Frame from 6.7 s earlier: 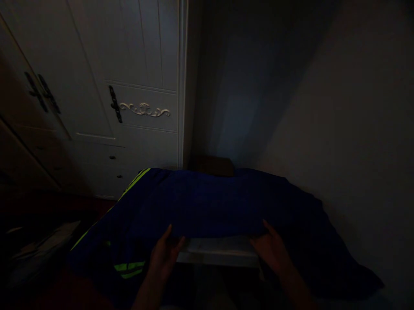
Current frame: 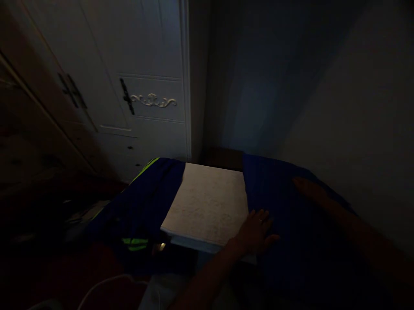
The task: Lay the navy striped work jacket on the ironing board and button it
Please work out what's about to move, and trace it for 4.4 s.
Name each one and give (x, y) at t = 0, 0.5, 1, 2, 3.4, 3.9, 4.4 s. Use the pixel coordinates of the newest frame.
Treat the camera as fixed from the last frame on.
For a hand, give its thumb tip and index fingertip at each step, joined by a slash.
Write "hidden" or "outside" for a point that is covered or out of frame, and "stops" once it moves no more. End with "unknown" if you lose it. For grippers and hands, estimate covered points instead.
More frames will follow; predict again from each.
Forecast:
navy work jacket with neon stripes: (139, 211) (139, 211) (136, 213) (127, 221) (187, 155) (161, 222) (178, 230)
left hand: (277, 238)/(278, 221) (147, 211)/(139, 203) (144, 213)/(147, 211) (142, 230)/(130, 215) unknown
right hand: (291, 181)/(291, 183) (245, 177)/(243, 176) (168, 195)/(164, 193) (160, 163)/(153, 161) unknown

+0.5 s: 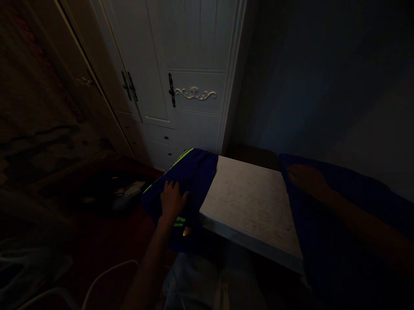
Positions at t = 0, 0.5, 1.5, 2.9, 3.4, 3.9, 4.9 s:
navy work jacket with neon stripes: (184, 189) (181, 191) (176, 196) (239, 141) (207, 201) (218, 213) (229, 212)
left hand: (188, 191)/(180, 184) (185, 194)/(186, 192) (185, 207)/(175, 192) unknown
right hand: (289, 174)/(286, 173) (207, 181)/(202, 178) (201, 150)/(195, 148) unknown

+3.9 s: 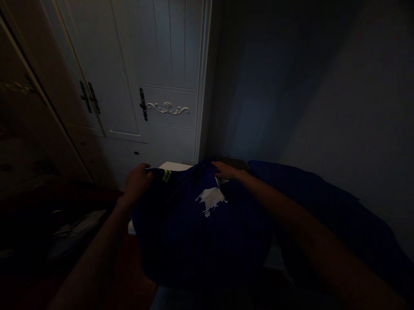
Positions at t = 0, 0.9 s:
navy work jacket with neon stripes: (201, 226) (212, 222)
left hand: (151, 172)/(150, 166) (183, 177)/(181, 177)
right hand: (215, 175)/(209, 167) (264, 157)/(264, 157)

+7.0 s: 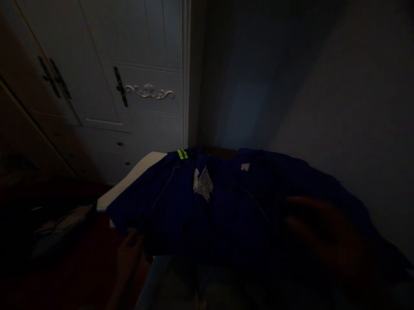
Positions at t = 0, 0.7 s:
navy work jacket with neon stripes: (201, 211) (192, 215)
left hand: (148, 232)/(145, 233) (142, 207)/(136, 218)
right hand: (275, 249)/(260, 209) (213, 183)/(213, 173)

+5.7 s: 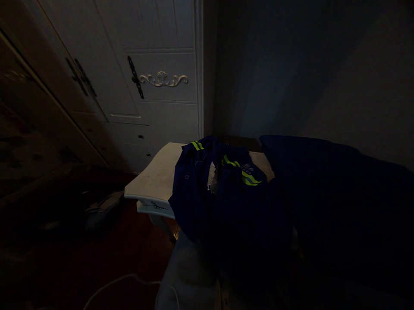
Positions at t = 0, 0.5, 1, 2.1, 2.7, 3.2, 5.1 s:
navy work jacket with neon stripes: (226, 207) (226, 207) (227, 200) (224, 182) (226, 190) (217, 202) hidden

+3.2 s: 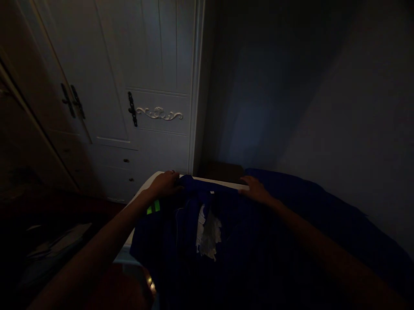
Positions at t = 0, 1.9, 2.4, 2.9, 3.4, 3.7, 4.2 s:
navy work jacket with neon stripes: (207, 245) hidden (210, 222) (203, 243) (196, 242) (196, 242) (186, 249)

